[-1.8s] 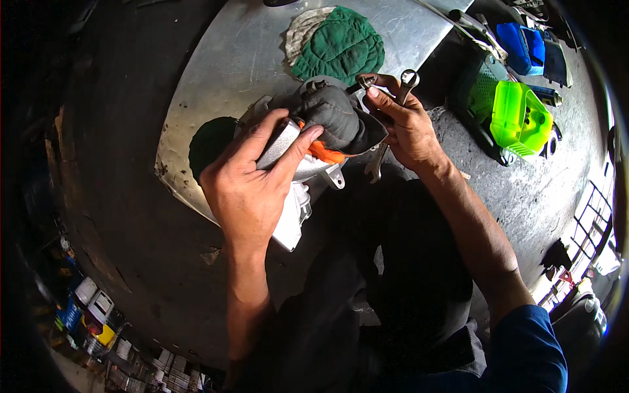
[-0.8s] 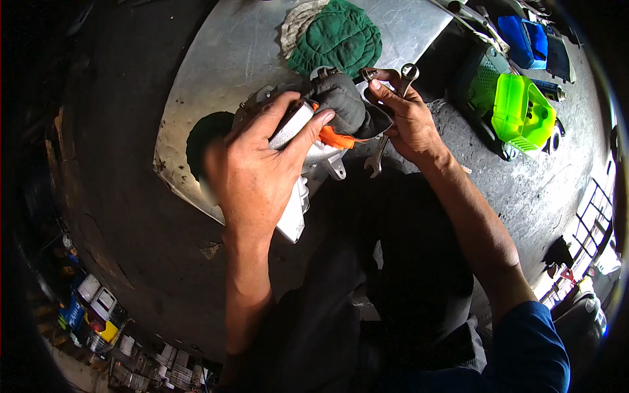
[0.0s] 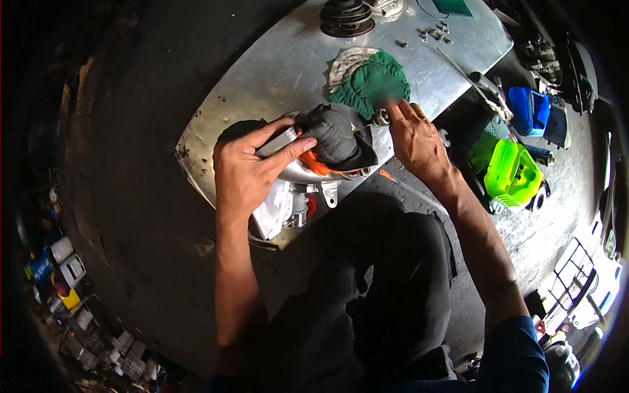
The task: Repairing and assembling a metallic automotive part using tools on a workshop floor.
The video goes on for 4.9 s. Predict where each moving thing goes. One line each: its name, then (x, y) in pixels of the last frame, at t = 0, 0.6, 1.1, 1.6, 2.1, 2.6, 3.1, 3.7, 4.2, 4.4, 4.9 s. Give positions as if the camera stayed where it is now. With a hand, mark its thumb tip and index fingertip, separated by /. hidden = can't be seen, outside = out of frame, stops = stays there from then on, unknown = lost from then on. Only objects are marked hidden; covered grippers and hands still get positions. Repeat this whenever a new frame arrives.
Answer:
silver combination wrench: (415, 128) (417, 133) (419, 149) (419, 134) (417, 148) (424, 147) (419, 122) (416, 104) (411, 137) stops
dark stud bolt with nuts: (378, 118) (377, 118) (372, 110) (379, 119) (381, 114) (383, 108) (382, 117) (385, 131) (384, 127) (383, 124) (373, 125)
left hand: (307, 143)/(290, 123) (301, 136)/(285, 117) (303, 133)/(284, 116) (306, 142)/(290, 122) (311, 139)/(294, 119) (312, 133)/(294, 116) (308, 139)/(291, 118) (310, 151)/(297, 126) (320, 149)/(303, 123) stops
right hand: (397, 124)/(387, 106) (391, 136)/(382, 109) (400, 128)/(397, 117) (398, 130)/(381, 109) (395, 132)/(387, 121) (404, 123)/(400, 118) (399, 120)/(377, 102) (410, 113)/(395, 96) (384, 134)/(393, 121) (386, 132)/(391, 116) (380, 135)/(386, 121)

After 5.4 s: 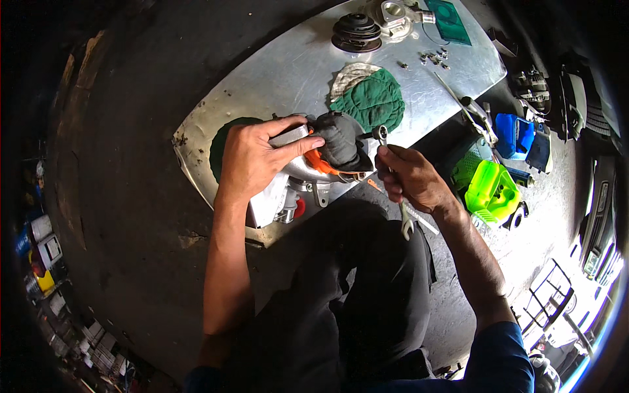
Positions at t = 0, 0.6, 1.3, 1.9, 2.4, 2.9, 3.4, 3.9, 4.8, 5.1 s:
metal turbocharger housing stuffed with rags: (305, 167) (309, 169) (311, 171) (302, 172) (314, 173) (316, 174) (306, 153) (301, 166) (305, 177) (310, 172)
silver combination wrench: (395, 181) (391, 192) (397, 184) (405, 175) (397, 195) (386, 193) (407, 141) (409, 160) (380, 203) (382, 198)
dark stud bolt with nuts: (376, 134) (379, 136) (376, 137) (376, 140) (382, 139) (382, 141) (369, 111) (374, 139) (375, 144) (380, 139)
left hand: (314, 144)/(301, 121) (316, 151)/(304, 128) (318, 154)/(305, 130) (310, 152)/(298, 128) (325, 152)/(314, 127) (322, 154)/(311, 129) (307, 123)/(294, 105) (302, 146)/(295, 122) (307, 158)/(301, 129) (306, 154)/(297, 128)
right hand: (384, 145)/(382, 169) (392, 139)/(382, 164) (390, 144)/(388, 171) (399, 151)/(399, 175) (395, 147)/(390, 160) (390, 141)/(381, 160) (391, 140)/(378, 123) (382, 152)/(390, 153) (383, 152)/(374, 178) (382, 147)/(380, 176)

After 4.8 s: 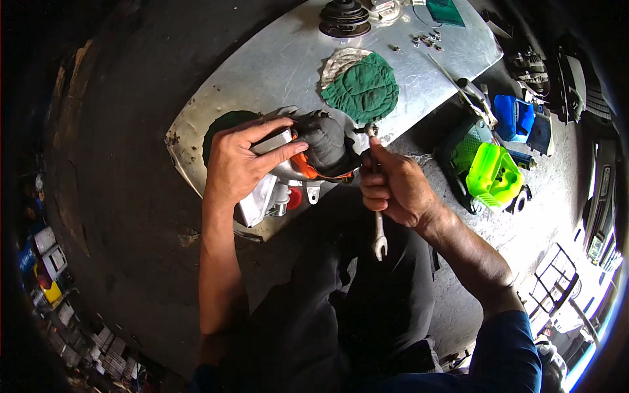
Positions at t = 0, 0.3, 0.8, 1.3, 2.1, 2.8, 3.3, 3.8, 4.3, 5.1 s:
metal turbocharger housing stuffed with rags: (297, 167) (302, 162) (292, 151) (304, 163) (292, 166) (280, 160) (284, 156) (296, 163) (281, 151) (306, 165)
silver combination wrench: (376, 190) (378, 185) (403, 144) (382, 183) (385, 176) (390, 171) (399, 170) (377, 189) (397, 142) (376, 192)
dark stud bolt with nuts: (368, 130) (372, 124) (368, 110) (370, 123) (359, 124) (355, 139) (361, 130) (367, 132) (361, 126) (377, 134)
left hand: (298, 148)/(291, 120) (297, 143)/(286, 118) (287, 126)/(273, 107) (300, 148)/(285, 124) (293, 142)/(263, 121) (293, 139)/(272, 109) (297, 132)/(278, 106) (307, 142)/(283, 117) (292, 127)/(274, 100) (323, 143)/(302, 119)
right hand: (376, 137)/(369, 164) (375, 132)/(375, 162) (375, 128)/(384, 142) (378, 132)/(372, 157) (369, 133)/(371, 165) (363, 159)/(374, 164) (386, 137)/(396, 172) (374, 141)/(373, 171) (368, 139)/(389, 148) (379, 141)/(375, 160)

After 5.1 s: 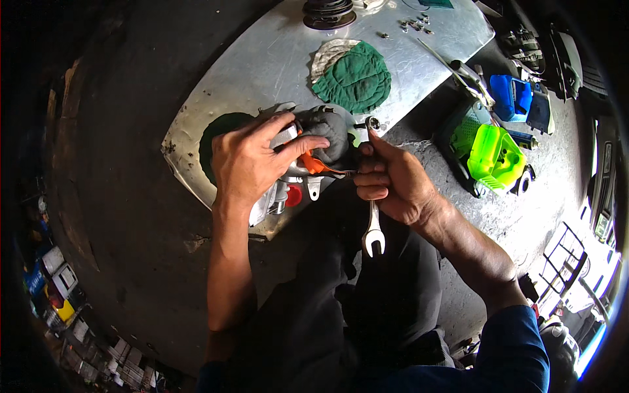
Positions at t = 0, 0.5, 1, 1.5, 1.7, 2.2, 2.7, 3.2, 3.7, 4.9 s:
metal turbocharger housing stuffed with rags: (299, 163) (292, 159) (280, 159) (271, 164) (281, 163) (292, 160) (276, 158) (272, 160) (271, 163) (273, 151)
silver combination wrench: (374, 184) (380, 176) (376, 177) (389, 167) (371, 188) (361, 192) (392, 159) (395, 147) (384, 177) (392, 160)
dark stud bolt with nuts: (370, 124) (361, 122) (349, 126) (347, 135) (351, 134) (362, 130) (354, 133) (355, 151) (347, 137) (347, 137)
left hand: (314, 139)/(291, 116) (294, 137)/(273, 114) (278, 139)/(258, 116) (276, 142)/(260, 118) (285, 144)/(266, 122) (297, 141)/(278, 121) (283, 133)/(265, 106) (282, 140)/(267, 108) (282, 141)/(263, 118) (279, 120)/(257, 105)
right hand: (373, 131)/(371, 151) (374, 131)/(378, 163) (361, 137)/(370, 169) (374, 136)/(384, 171) (358, 148)/(361, 184) (370, 138)/(363, 164) (360, 161)/(377, 164) (365, 157)/(378, 147) (369, 148)/(377, 181) (376, 129)/(388, 162)

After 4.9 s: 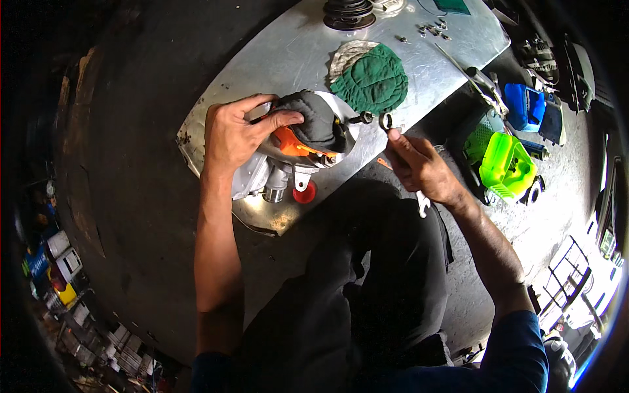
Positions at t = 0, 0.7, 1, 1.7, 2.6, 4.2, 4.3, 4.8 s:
metal turbocharger housing stuffed with rags: (291, 147) (316, 157) (310, 153) (303, 150) (295, 152) (307, 155) stops
silver combination wrench: (406, 163) (396, 182) (402, 177) (400, 174) (407, 175) (426, 143) (422, 131) (401, 180)
dark stud bolt with nuts: (365, 118) (385, 123) (381, 127) (379, 124) (375, 137) (389, 142) (386, 143) (385, 131)
left hand: (299, 117)/(277, 101) (330, 132)/(309, 110) (323, 128)/(303, 106) (316, 123)/(295, 100) (308, 130)/(293, 105) (333, 129)/(311, 104) (330, 131)/(309, 103) (319, 122)/(299, 103)
right hand: (393, 132)/(402, 165) (394, 132)/(392, 155) (390, 139)/(397, 166) (389, 136)/(396, 168) (384, 149)/(391, 163) (399, 147)/(400, 130) (401, 147)/(406, 130) (395, 142)/(396, 176)

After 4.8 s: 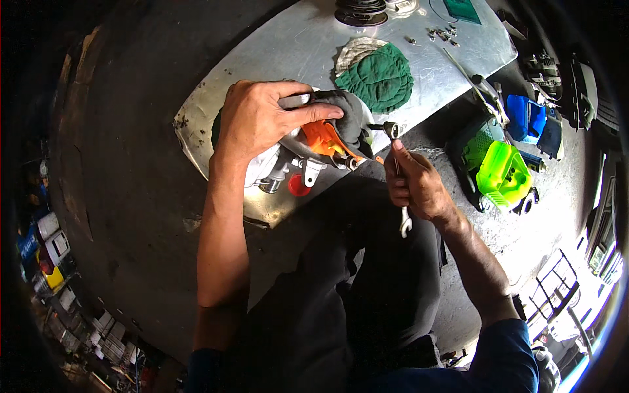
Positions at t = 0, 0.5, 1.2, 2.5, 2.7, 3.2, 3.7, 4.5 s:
metal turbocharger housing stuffed with rags: (306, 144) (307, 143) (306, 140) (304, 140) (305, 147) (319, 145) (316, 140) (312, 135)
silver combination wrench: (400, 179) (426, 149) (413, 147) (403, 179) (418, 96) (419, 155) (421, 153) (424, 153)
dark stud bolt with nuts: (387, 128) (391, 132) (384, 129) (386, 121) (389, 145) (388, 138) (387, 129) (393, 123)
left hand: (322, 114)/(303, 92) (329, 117)/(310, 93) (334, 111)/(308, 88) (326, 106)/(304, 92) (344, 123)/(322, 92) (360, 123)/(327, 94) (348, 111)/(316, 86) (334, 101)/(310, 89)
right hand: (397, 140)/(395, 174) (402, 153)/(403, 144) (382, 132)/(400, 141) (398, 133)/(392, 152) (412, 114)/(403, 104) (394, 137)/(403, 146) (392, 140)/(398, 127) (393, 134)/(393, 115)

